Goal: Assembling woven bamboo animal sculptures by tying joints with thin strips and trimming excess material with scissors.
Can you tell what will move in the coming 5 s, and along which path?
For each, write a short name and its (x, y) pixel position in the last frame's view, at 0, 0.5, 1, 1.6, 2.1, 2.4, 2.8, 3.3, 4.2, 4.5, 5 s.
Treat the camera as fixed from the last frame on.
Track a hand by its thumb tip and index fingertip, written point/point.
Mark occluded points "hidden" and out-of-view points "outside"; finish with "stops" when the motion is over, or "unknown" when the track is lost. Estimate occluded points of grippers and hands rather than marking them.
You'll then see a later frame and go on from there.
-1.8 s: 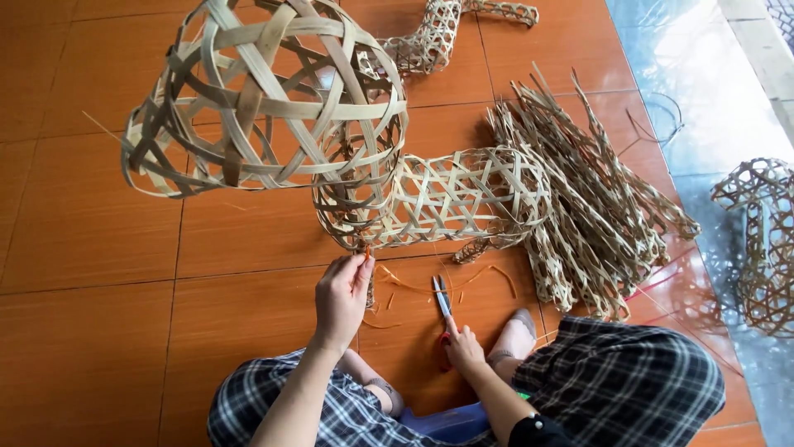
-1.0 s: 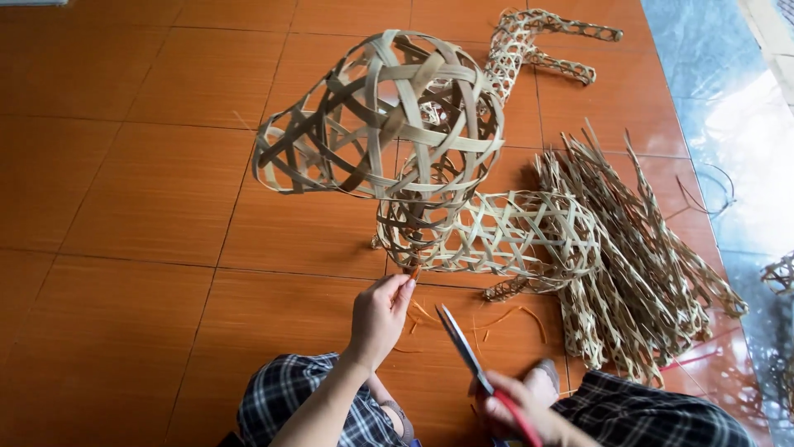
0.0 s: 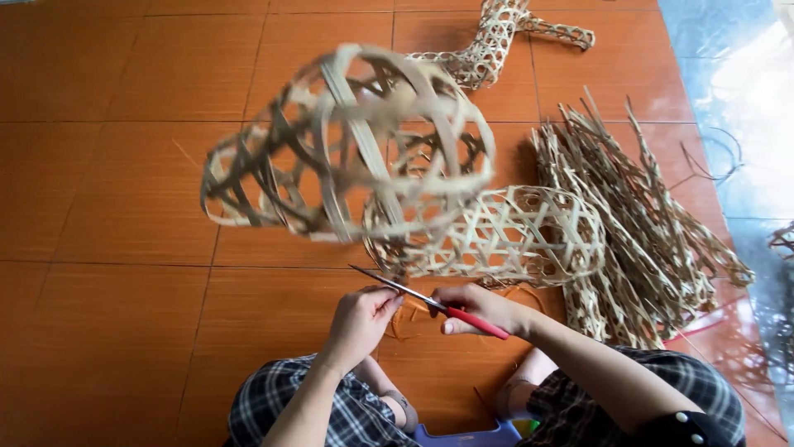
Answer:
large woven bamboo horse: (447, 223) (440, 204) (424, 210) (428, 216) (401, 194) (390, 187) (376, 157) (357, 228) (368, 223) (369, 216) (344, 240)
red-handled scissors: (434, 304) (498, 335) (470, 352) (475, 353) (475, 353) (475, 353) (475, 353) (473, 345) (481, 357) (464, 376) (464, 376)
thin orange strip offcut: (397, 313) (375, 345) (359, 338) (359, 338) (359, 338) (359, 338) (359, 338) (359, 338) (359, 338) hidden hidden
left hand: (402, 300)/(404, 298) (389, 289)/(371, 268) (406, 278)/(388, 283) (396, 284)/(383, 286) (362, 249)/(353, 250) (358, 250)/(351, 251) (295, 226)/(270, 207) (314, 243)/(311, 227) (458, 309)/(469, 277) (464, 285)/(472, 258) (447, 321)/(459, 296)
right hand: (444, 331)/(435, 319) (493, 332)/(498, 335) (461, 335)/(458, 353) (490, 303)/(525, 286) (475, 298)/(477, 282) (496, 291)/(494, 279) (479, 270)/(481, 256) (459, 351)/(450, 346) (462, 369)/(477, 358) (463, 325)/(460, 312) (432, 307)/(416, 304)

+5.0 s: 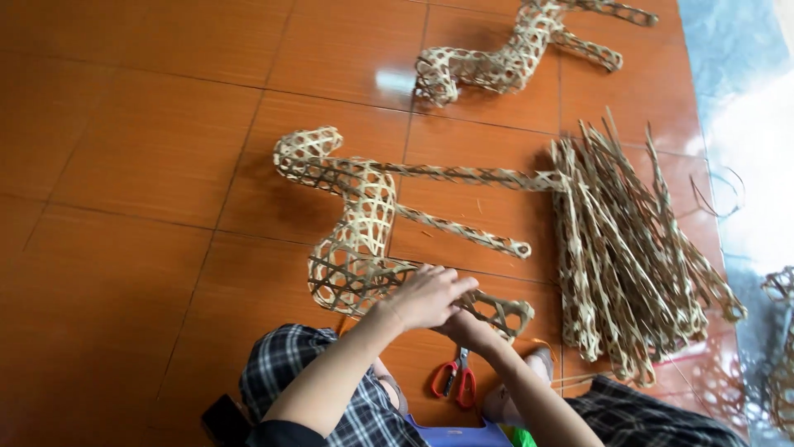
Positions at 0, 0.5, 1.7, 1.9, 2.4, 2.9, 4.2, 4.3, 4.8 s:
large woven bamboo horse: (367, 217) (362, 221) (322, 235) (324, 233) (329, 234) (337, 242) (339, 253) (348, 254) (365, 260)
red-handled scissors: (459, 368) (459, 368) (500, 376) (493, 383) (485, 373) (488, 338) (497, 334) stops
left hand: (460, 312)/(474, 289) (455, 317)/(470, 303) (435, 309)/(450, 266) (427, 306)/(440, 273) (428, 302)/(434, 285) (431, 317)/(443, 293) (401, 322)/(407, 308) (399, 326)/(409, 314) (392, 332)/(403, 342)
right hand: (442, 297)/(426, 292) (422, 319)/(410, 306) (515, 388)/(472, 383) (513, 391)/(468, 390) (507, 386)/(458, 385) (503, 330)/(474, 341) (506, 319)/(510, 288) (468, 354)/(475, 301) (496, 396)/(505, 356)

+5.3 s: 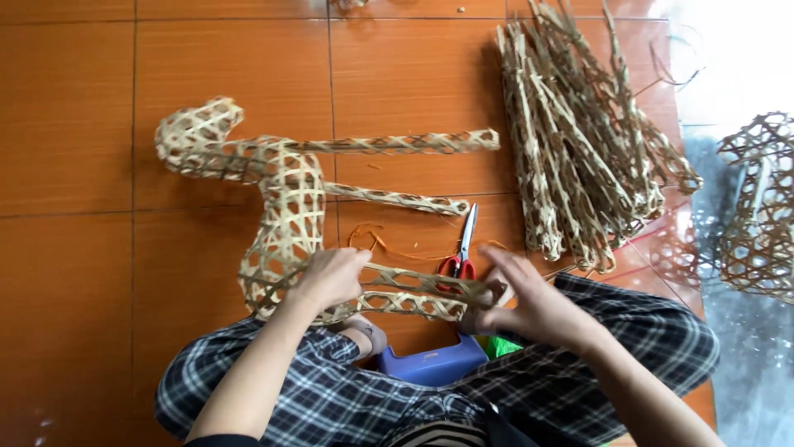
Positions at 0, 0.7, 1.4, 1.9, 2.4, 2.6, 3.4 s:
large woven bamboo horse: (292, 209) (281, 215) (318, 146) (309, 87) (369, 152) (378, 155) (375, 138)
left hand: (351, 284)/(366, 269) (365, 281)/(360, 267) (204, 213)/(232, 219) (292, 169)/(292, 166) (364, 230)/(357, 226) (373, 227)/(357, 218) (370, 215)/(350, 216)
right hand: (479, 326)/(482, 249) (525, 214)/(496, 191) (474, 258)/(481, 233) (500, 250)/(517, 199) (455, 217)/(463, 214) (460, 216)/(474, 198) (474, 200)/(484, 195)

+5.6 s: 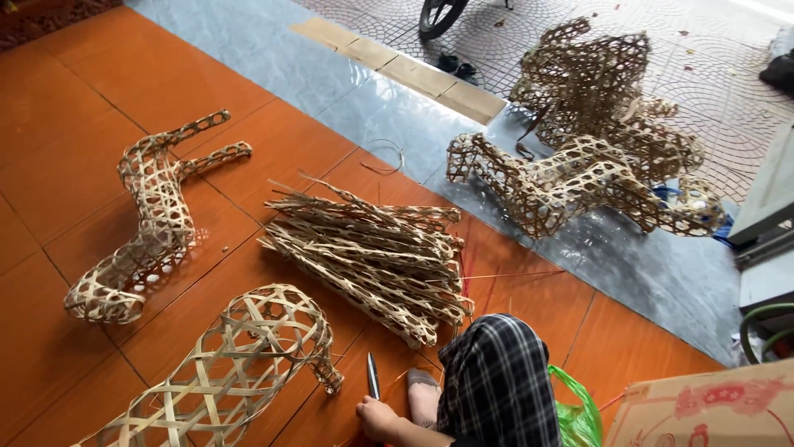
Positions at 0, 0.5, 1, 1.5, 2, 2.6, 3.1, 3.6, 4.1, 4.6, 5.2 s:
large woven bamboo horse: (186, 404) (185, 390) (175, 418) (189, 401) (182, 413) stops
red-handled scissors: (375, 395) (381, 417) (381, 417) (372, 409) (377, 402) stops
thin red-tipped bamboo strip: hidden hidden hidden hidden hidden hidden hidden (523, 266) (351, 417) (340, 421) (346, 416)
right hand: (362, 419)/(360, 418) (314, 375)/(327, 326) (326, 364)/(336, 328) (364, 426)/(365, 421) (343, 424)/(346, 420) (521, 324)/(520, 322) (510, 351)/(520, 353) (518, 279)/(519, 276) (314, 441)/(321, 438) outside outside

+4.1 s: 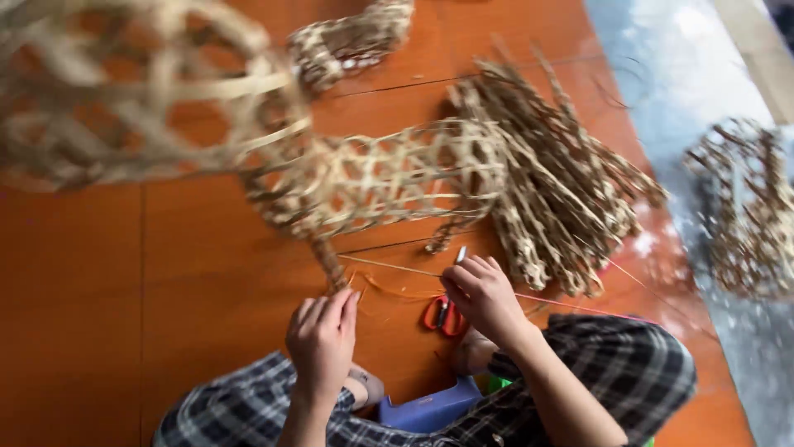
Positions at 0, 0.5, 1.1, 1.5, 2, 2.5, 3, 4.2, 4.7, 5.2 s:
thin red-tipped bamboo strip: (484, 288) (461, 283) (460, 282) (458, 289) (457, 281) (434, 276) (412, 295) (397, 302) (385, 320) (385, 299)
left hand: (358, 292)/(354, 290) (389, 300)/(386, 299) (392, 308)/(397, 296) (396, 308)/(399, 299) (398, 303)/(399, 304) (350, 291)/(348, 282) (403, 304)/(411, 295) (381, 295)/(383, 288) (338, 279)/(326, 268) (325, 255)/(348, 251)
right hand: (444, 279)/(450, 282) (408, 294)/(412, 294) (405, 294)/(409, 299) (405, 296)/(412, 299) (408, 303)/(406, 303) (447, 278)/(445, 275) (417, 300)/(420, 297) (402, 306)/(398, 301) (387, 318)/(387, 320) (390, 301)/(384, 299)

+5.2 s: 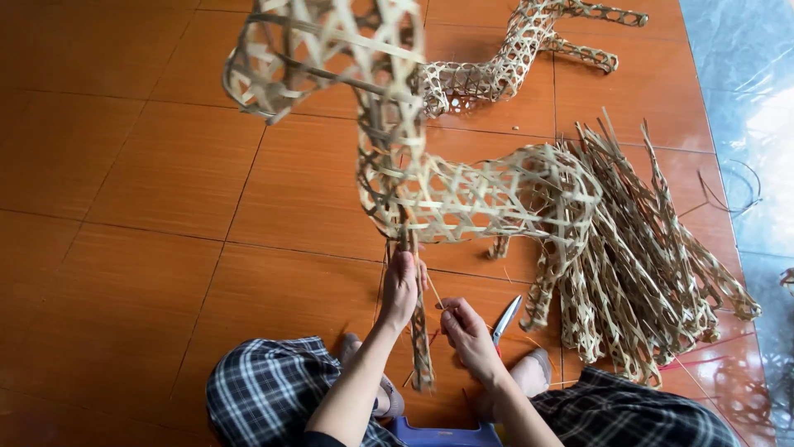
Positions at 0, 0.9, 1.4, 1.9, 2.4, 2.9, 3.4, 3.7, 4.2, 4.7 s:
large woven bamboo horse: (434, 196) (447, 218) (446, 220) (457, 229) (464, 240) (466, 244) (464, 248) stops
thin red-tipped bamboo strip: (440, 310) (436, 313) (436, 314) (436, 313) (432, 319) (428, 320) (423, 299) stops
left hand: (404, 251)/(423, 255) (425, 273)/(417, 272) (423, 273)/(421, 270) (425, 278)/(415, 263) (418, 291)/(423, 285) (403, 284)/(393, 272) (408, 253)/(411, 236) (408, 258)/(412, 241) (417, 259)/(413, 251) (417, 260)/(414, 252)
right hand: (445, 314)/(439, 311) (438, 316)/(434, 316) (438, 317)/(433, 319) (437, 313)/(434, 314) (435, 319)/(437, 323) (430, 322)/(432, 326) (433, 325)/(434, 329) stops

